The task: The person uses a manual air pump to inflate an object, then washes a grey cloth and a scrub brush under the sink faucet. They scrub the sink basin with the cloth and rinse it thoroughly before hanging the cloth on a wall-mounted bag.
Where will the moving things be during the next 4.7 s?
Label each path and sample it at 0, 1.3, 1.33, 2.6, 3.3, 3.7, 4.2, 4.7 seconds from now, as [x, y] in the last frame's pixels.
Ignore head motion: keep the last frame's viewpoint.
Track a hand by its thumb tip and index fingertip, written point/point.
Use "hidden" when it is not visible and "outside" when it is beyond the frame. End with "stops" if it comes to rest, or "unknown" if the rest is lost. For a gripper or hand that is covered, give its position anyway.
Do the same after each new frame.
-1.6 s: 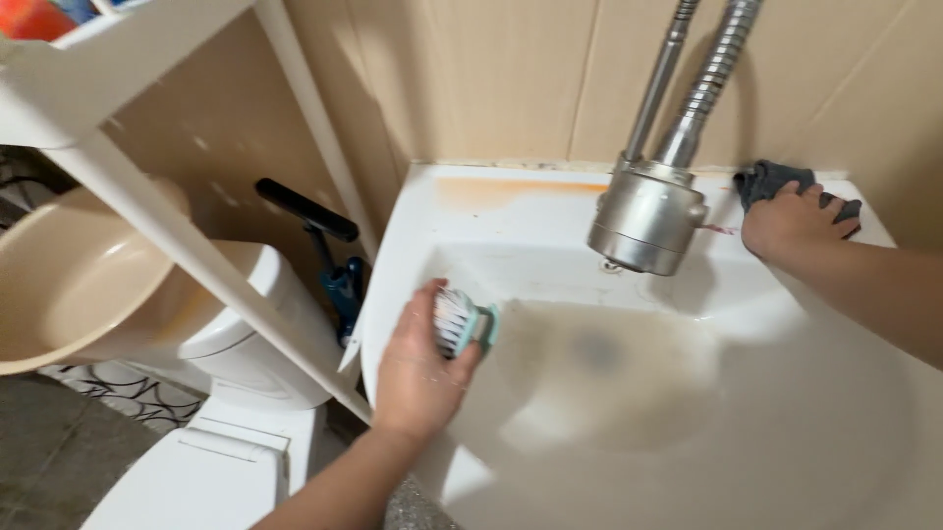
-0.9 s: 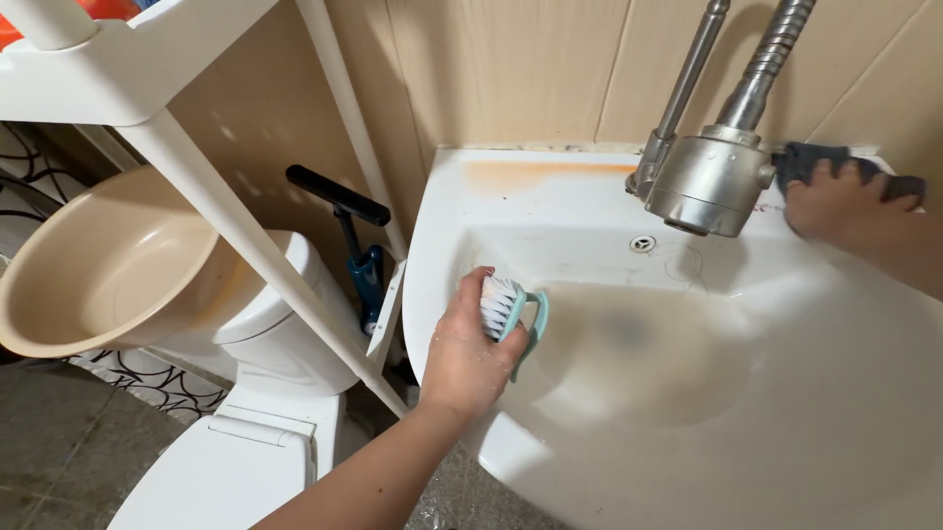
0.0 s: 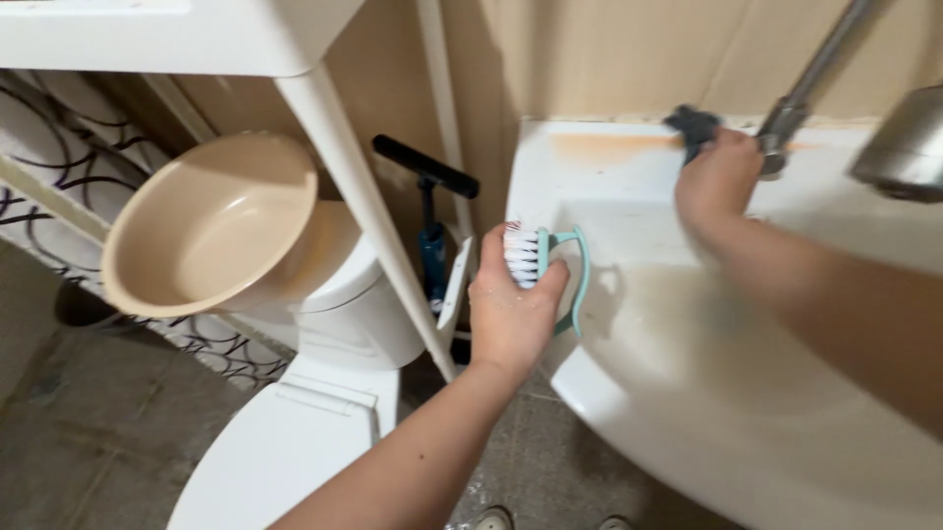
mint green scrub brush: [542, 265] [496, 223] [498, 223] [577, 223] [537, 222] [568, 252] [589, 267] [582, 270]
dark grey cloth: [694, 130] [545, 243] [547, 255] hidden [786, 180] [646, 157] [669, 141] [645, 143]
left hand: [560, 263]/[517, 226] [510, 212]/[479, 198] [511, 211]/[479, 196] [595, 216]/[546, 192] [558, 211]/[512, 191] [584, 244]/[545, 219] [598, 258]/[558, 227] [592, 266]/[552, 232]
right hand: [701, 148]/[703, 137] [553, 287]/[543, 256] [560, 302]/[548, 268] [803, 167]/[810, 129] [812, 210]/[806, 201] [652, 183]/[648, 157] [634, 161]/[659, 132] [632, 168]/[641, 136]

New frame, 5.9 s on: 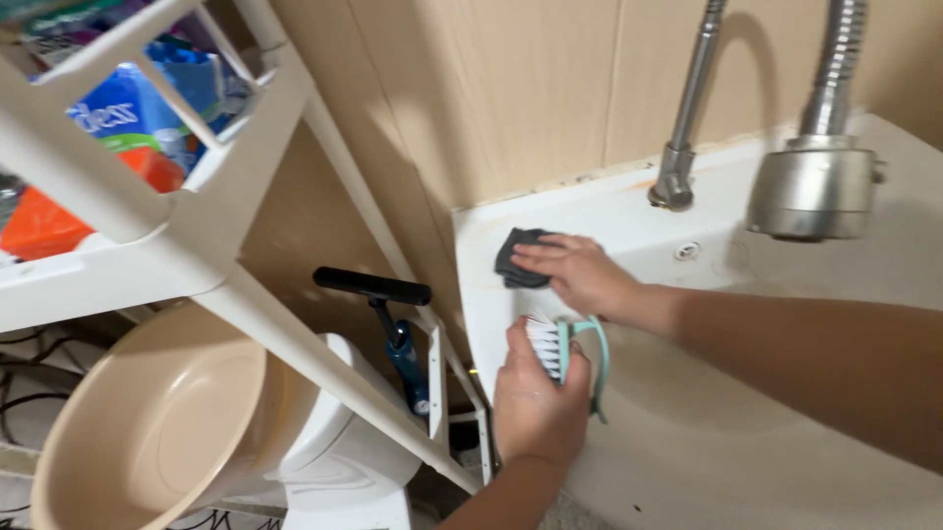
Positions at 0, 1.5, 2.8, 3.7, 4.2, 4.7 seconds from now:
mint green scrub brush: [564, 356] [579, 342] [545, 218] [597, 214] stops
dark grey cloth: [523, 256] [683, 169] [626, 241] [685, 335] [713, 334] [765, 346]
flexible steel faucet with spray head: [812, 191] [812, 191] [812, 191] [812, 191] [838, 208] outside
left hand: [576, 350]/[530, 320] [572, 343]/[520, 311] [529, 196]/[527, 212] [676, 264]/[686, 288] [705, 277]/[732, 311] [765, 328]/[764, 323]
right hand: [558, 279]/[518, 257] [730, 206]/[727, 174] [663, 259]/[616, 242] [714, 173]/[681, 182] [734, 157]/[711, 150] [805, 100]/[733, 139]

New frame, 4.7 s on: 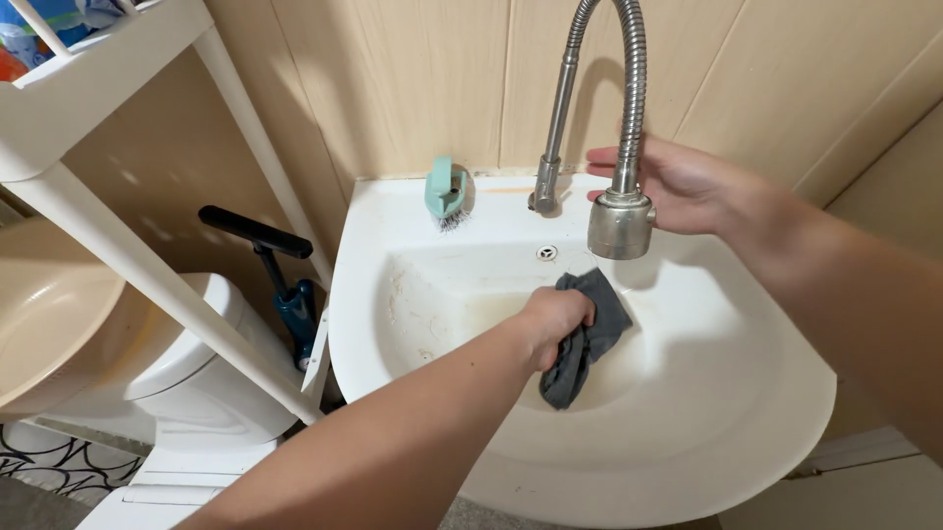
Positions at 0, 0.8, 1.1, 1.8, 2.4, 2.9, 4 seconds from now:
dark grey cloth: [585, 336] [613, 355] [586, 370] [574, 339] [604, 319] [608, 321] [625, 336]
left hand: [586, 320]/[589, 317] [607, 311]/[611, 306] [616, 299]/[604, 312] [573, 286]/[612, 301] [606, 316]/[600, 295] [615, 312]/[614, 297] [616, 278]/[619, 280]
right hand: [616, 128]/[579, 154] [581, 216]/[568, 230] [604, 267]/[584, 287] [581, 270]/[582, 274] [643, 282]/[640, 312] [636, 248]/[644, 279] [626, 306]/[620, 304]

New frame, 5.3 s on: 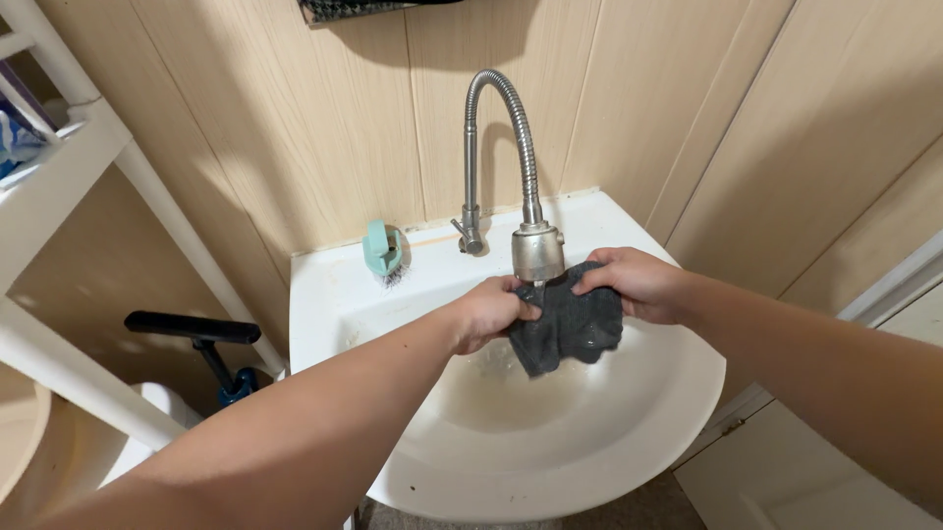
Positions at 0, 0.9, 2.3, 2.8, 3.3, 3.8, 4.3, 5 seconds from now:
dark grey cloth: [564, 321] [529, 295] [560, 326] [539, 331] [544, 340] [532, 356] [544, 359] [549, 347]
left hand: [543, 310]/[545, 301] [522, 289]/[548, 302] [571, 295]/[561, 296] [558, 300]/[557, 304] [563, 285]/[570, 293] [544, 295]/[551, 301] [548, 290]/[560, 303] [525, 297]/[529, 306]
right hand: [580, 288]/[582, 280] [511, 291]/[518, 298] [561, 293]/[530, 297] [555, 309]/[521, 304] [535, 337]/[531, 330] [519, 353]/[514, 339] [544, 288]/[522, 308] [532, 292]/[509, 304]

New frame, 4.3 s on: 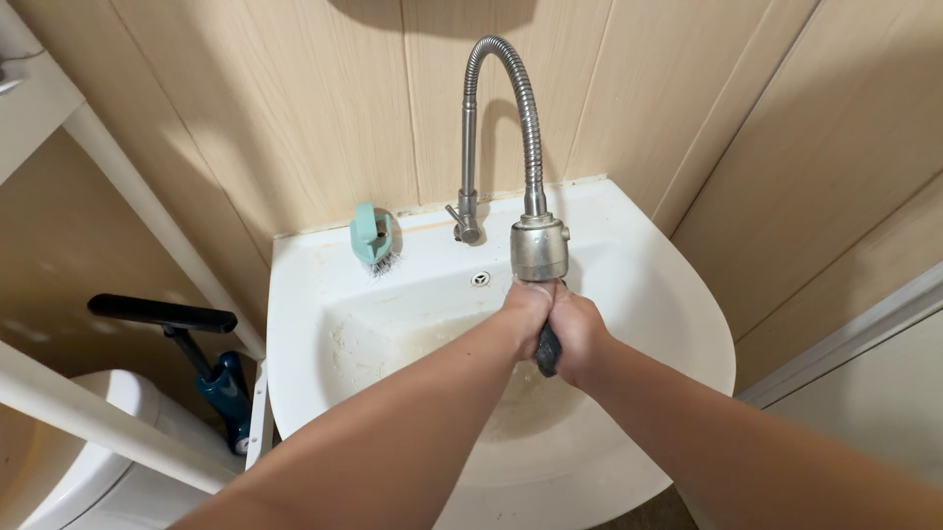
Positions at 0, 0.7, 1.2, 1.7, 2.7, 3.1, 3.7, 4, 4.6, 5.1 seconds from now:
mint green scrub brush: [373, 237] [373, 237] [373, 237] [373, 237] [373, 237] [373, 237] [373, 237] [346, 233] [203, 266] [331, 229]
dark grey cloth: [547, 349] [552, 336] [558, 323] [505, 226] [609, 251] [528, 348] [538, 318] [468, 253] [366, 213] [473, 356]
left hand: [554, 276]/[567, 290] [529, 282]/[533, 291] [537, 288]/[540, 286] [542, 317]/[550, 317] [499, 279]/[498, 288] [523, 294]/[511, 314] [395, 211]/[366, 192] [373, 215]/[365, 220] [273, 250]/[263, 257] [351, 228]/[328, 230]
right hand: [551, 274]/[526, 294] [537, 276]/[511, 289] [561, 280]/[525, 291] [517, 227]/[524, 209] [597, 221]/[594, 218] [552, 310]/[517, 311] [538, 300]/[535, 308] [459, 227]/[474, 235] [350, 250]/[346, 228] [478, 327]/[474, 328]

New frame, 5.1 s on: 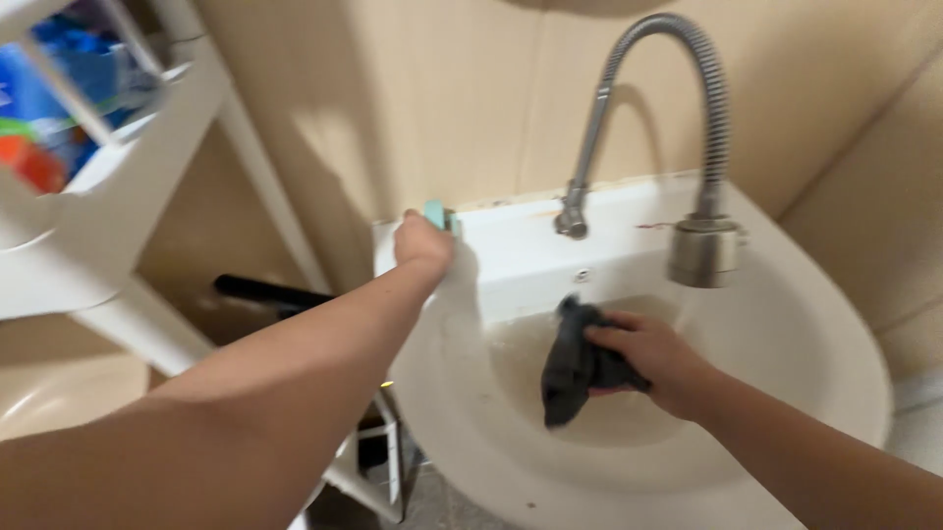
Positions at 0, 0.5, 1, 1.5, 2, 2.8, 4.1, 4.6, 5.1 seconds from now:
mint green scrub brush: [439, 222] [450, 239] stops
dark grey cloth: [581, 361] [654, 352] [687, 358] [668, 361] [663, 324] [667, 324] [657, 382] [670, 358] [672, 353]
left hand: [445, 221]/[420, 222] [630, 278]/[590, 277] [688, 301]/[672, 313] [670, 320]/[654, 306] [668, 366]/[638, 323] [675, 294]/[674, 296] [649, 281]/[649, 287] [682, 278]/[693, 291] [661, 273]/[669, 289]
right hand: [589, 332]/[580, 331] [653, 313]/[645, 317] [710, 308]/[688, 317] [703, 292]/[668, 326] [670, 289]/[646, 295] [668, 306]/[635, 301] [621, 346]/[632, 346] [697, 301]/[657, 321] [674, 297]/[658, 296]

